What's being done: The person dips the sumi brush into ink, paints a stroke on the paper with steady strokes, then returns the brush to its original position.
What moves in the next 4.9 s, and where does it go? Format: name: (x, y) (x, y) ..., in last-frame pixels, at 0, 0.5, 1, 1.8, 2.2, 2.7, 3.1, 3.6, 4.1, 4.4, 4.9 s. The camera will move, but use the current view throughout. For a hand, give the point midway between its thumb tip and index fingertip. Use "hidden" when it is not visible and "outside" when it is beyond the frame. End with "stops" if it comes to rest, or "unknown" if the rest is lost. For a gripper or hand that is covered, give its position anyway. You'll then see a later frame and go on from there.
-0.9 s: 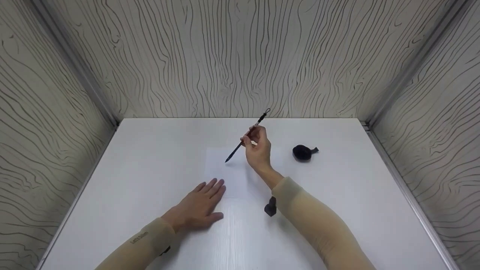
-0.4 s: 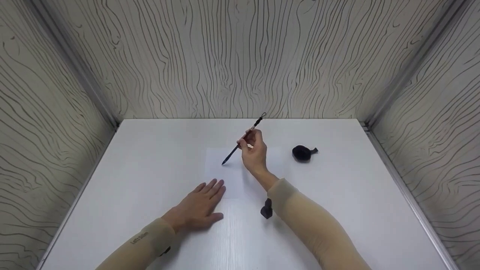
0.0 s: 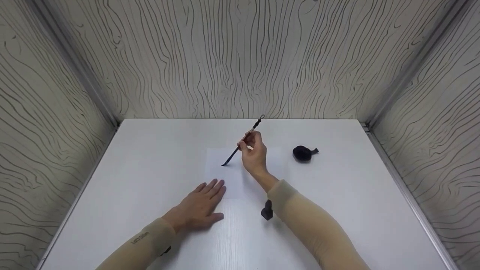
black sumi brush: (244, 141) (244, 142) (246, 142) (255, 141) (261, 141) (266, 140) (269, 140) (272, 140) (276, 141) (281, 138) (299, 129)
right hand: (248, 145) (248, 146) (251, 146) (258, 146) (264, 146) (269, 146) (272, 145) (276, 145) (279, 146) (286, 142) (303, 133)

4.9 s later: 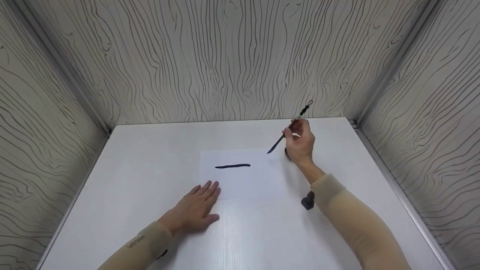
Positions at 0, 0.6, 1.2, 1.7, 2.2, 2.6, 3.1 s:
black sumi brush: (289, 127) (312, 125) (327, 127) (318, 137) (305, 159) (307, 165) (306, 168)
right hand: (293, 132) (315, 130) (329, 131) (319, 144) (310, 163) (312, 170) (311, 175)

